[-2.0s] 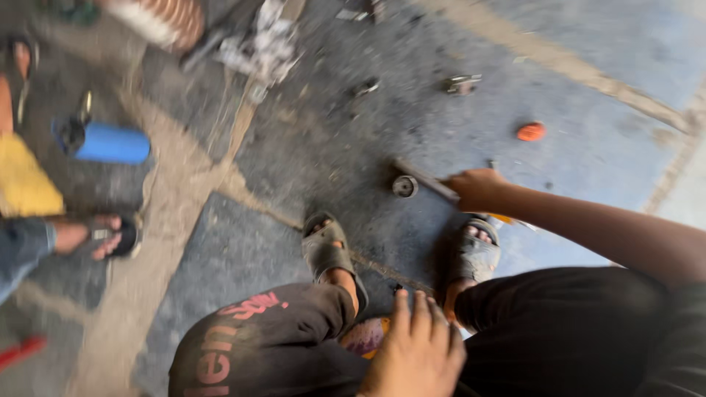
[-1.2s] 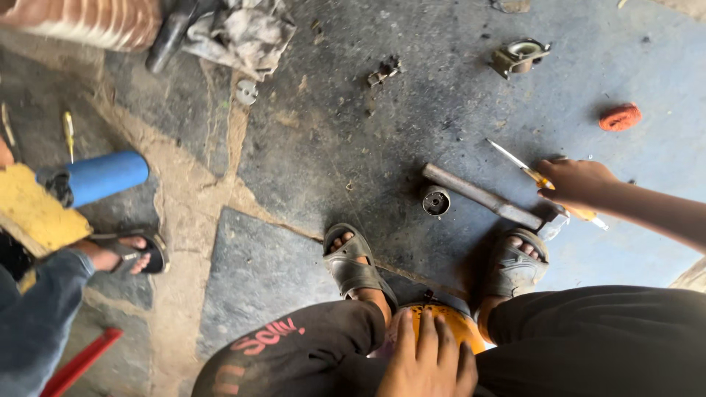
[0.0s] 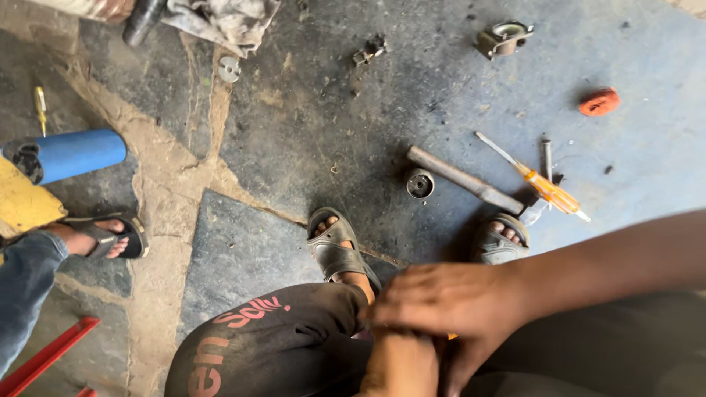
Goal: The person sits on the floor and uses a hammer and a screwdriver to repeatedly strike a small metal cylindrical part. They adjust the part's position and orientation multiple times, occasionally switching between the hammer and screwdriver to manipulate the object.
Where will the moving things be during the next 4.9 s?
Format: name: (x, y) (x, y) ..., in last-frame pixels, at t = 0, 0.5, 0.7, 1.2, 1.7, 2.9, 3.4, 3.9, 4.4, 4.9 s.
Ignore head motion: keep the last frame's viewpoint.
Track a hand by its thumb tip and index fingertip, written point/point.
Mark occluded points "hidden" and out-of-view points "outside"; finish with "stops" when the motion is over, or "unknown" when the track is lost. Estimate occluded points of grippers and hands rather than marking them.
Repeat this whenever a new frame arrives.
orange-handled screwdriver: (534, 179) (534, 179) (534, 179) (534, 179) (534, 179) (534, 179) (546, 156) (623, 211) (359, 161) (366, 189)
thin steel punch rod: (547, 162) (547, 162) (547, 162) (547, 162) (547, 162) (547, 162) (547, 162) (547, 162) (547, 162) (503, 163)
left hand: (437, 352)/(426, 311) (458, 345)/(455, 307) (491, 350)/(494, 312) (598, 377)/(621, 342) outside (508, 173)/(514, 159) (504, 175)/(513, 164) (620, 129)/(662, 69) (373, 131)/(345, 110) (531, 210)/(522, 179)
right hand: (456, 390)/(370, 314) outside outside outside outside outside (539, 181)/(558, 162) outside/(703, 116) (546, 170)/(545, 174) (550, 203)/(552, 205)

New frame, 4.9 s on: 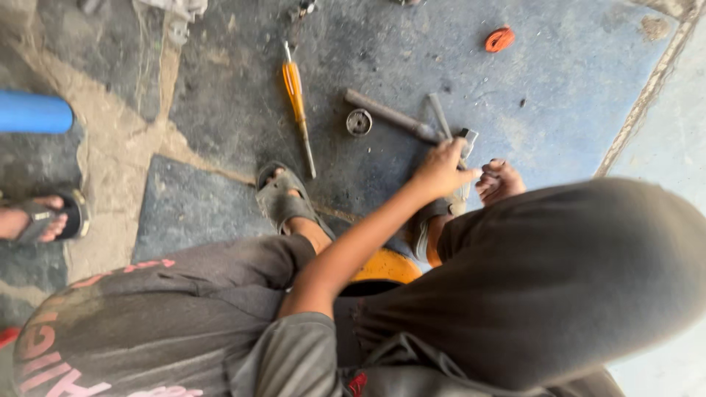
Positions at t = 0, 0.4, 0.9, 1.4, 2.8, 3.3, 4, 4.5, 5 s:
metal hammer: (410, 124) (398, 115) (377, 107) (425, 109) (497, 216) (463, 141) (436, 139) (454, 184) (446, 174)
thin steel punch rod: (441, 119) (425, 111) (445, 56) (353, 79) (348, 115) (351, 111) (340, 133) (344, 116) (356, 117)
left hand: (477, 167)/(464, 142) (438, 128)/(446, 105) (433, 99)/(430, 83) (353, 92)/(349, 84) (355, 115)/(355, 110) (363, 115)/(361, 112) (355, 131)/(357, 120) (361, 120)/(358, 115) (367, 122)/(364, 119)
right hand: (490, 154)/(492, 156) (448, 149)/(462, 133) (425, 161)/(436, 133) (450, 147)/(454, 125) (481, 268)/(495, 252) (469, 208)/(478, 204) (468, 194)/(477, 208) (456, 245)/(468, 249) (453, 230)/(462, 227)

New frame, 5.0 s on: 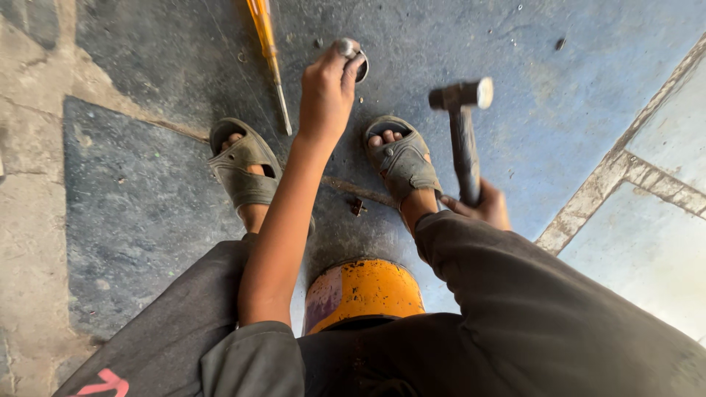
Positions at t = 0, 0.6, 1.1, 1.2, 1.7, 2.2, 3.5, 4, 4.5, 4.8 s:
metal hammer: (463, 138) (477, 74) (515, 89) (451, 87) (486, 117) (455, 164) (462, 126) (445, 107) (504, 73) (469, 81)
thin steel punch rod: (347, 51) (357, 55) (370, 42) (374, 39) (347, 74) (356, 83) (355, 79) (372, 73) (388, 61) (384, 63)
small metal cylindrical part: (360, 67) (365, 64) (361, 66) (361, 66) (357, 68) (367, 85) (366, 93) hidden hidden hidden
left hand: (358, 56)/(354, 52) (364, 55)/(362, 50) (371, 50)/(366, 43) (370, 51)/(367, 38) (357, 69)/(356, 56) (363, 80)/(361, 68) (361, 89)/(356, 83) (382, 79)/(383, 66) (386, 67)/(383, 56) (383, 65)/(378, 56)
right hand: (450, 193)/(460, 188) (458, 166)/(472, 157) (469, 152)/(484, 148) (454, 149)/(468, 139) (458, 192)/(472, 195) (442, 221)/(450, 219) (459, 173)/(478, 159) (454, 178)/(469, 168) (470, 164)/(489, 148) (466, 167)/(488, 155)

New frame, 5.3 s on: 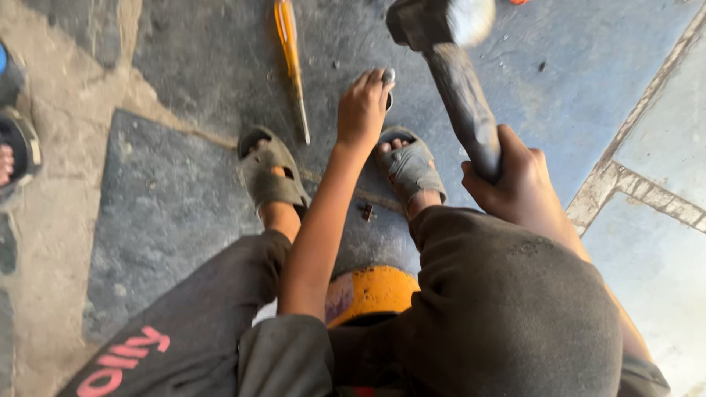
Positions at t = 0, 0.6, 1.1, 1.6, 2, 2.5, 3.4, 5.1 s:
metal hammer: (458, 83) (460, 98) (465, 132) (473, 145) (462, 151) (450, 162) outside hidden
thin steel punch rod: (387, 78) (379, 83) (392, 106) (396, 139) (390, 158) (360, 93) (392, 79) (398, 128)
small metal cylindrical part: (387, 100) (382, 97) (382, 97) (381, 114) stops
left hand: (389, 84)/(384, 76) (392, 94)/(370, 63) (394, 110)/(372, 82) (390, 127)/(370, 98) (407, 125)/(390, 106) (391, 92)/(374, 108) (398, 88)/(391, 83) (475, 100)/(453, 99)
right hand: (464, 173)/(480, 159) (462, 186)/(474, 170) (461, 201)/(472, 193) (460, 208)/(470, 206) (450, 208)/(459, 207) (444, 218)/(447, 211) (691, 192)/outside unknown

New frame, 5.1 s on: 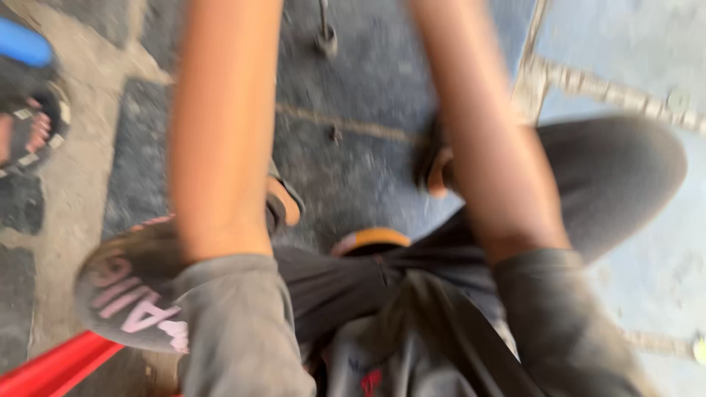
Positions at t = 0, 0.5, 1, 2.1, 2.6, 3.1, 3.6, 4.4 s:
metal hammer: hidden (338, 4) (390, 18) (398, 61) (395, 69) outside outside (393, 59)
thin steel punch rod: (323, 17) (323, 17) (323, 17) (338, 55) (332, 35) stops
small metal cylindrical part: (327, 42) (327, 42) (327, 42) (348, 67) (336, 55) (336, 55) (336, 55) hidden
left hand: outside (372, 36)/(369, 46) outside (346, 45)/(339, 48) (400, 87)/(393, 111) outside/(397, 14) outside (286, 77)/(277, 79)

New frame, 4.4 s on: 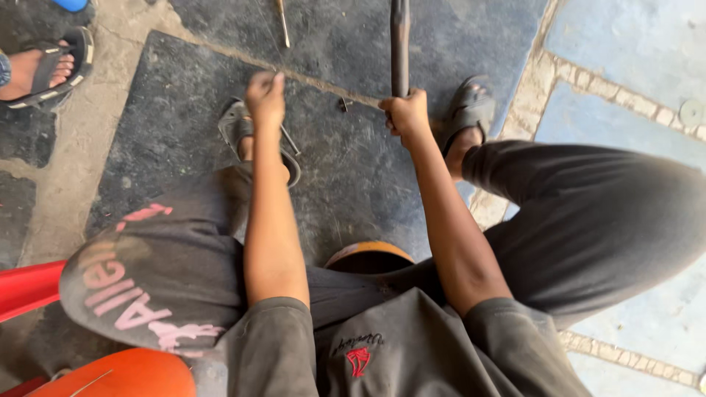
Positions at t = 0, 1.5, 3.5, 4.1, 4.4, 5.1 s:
metal hammer: (400, 39) (385, 66) hidden (370, 8) (403, 65) (406, 66)
thin steel punch rod: (289, 139) (262, 108) outside outside outside (323, 41)
small metal cylindrical part: hidden (291, 121) (360, 25) (360, 25) (360, 25) (360, 81)
left hand: (288, 49)/(279, 52) (265, 100)/(231, 118) outside (377, 47)/(374, 58) (382, 10)/outside (325, 32)/(344, 47)
right hand: (373, 89)/(386, 90) (351, 104)/(354, 117) outside (351, 70)/(362, 74) (372, 111)/(378, 112) (364, 89)/(370, 106)

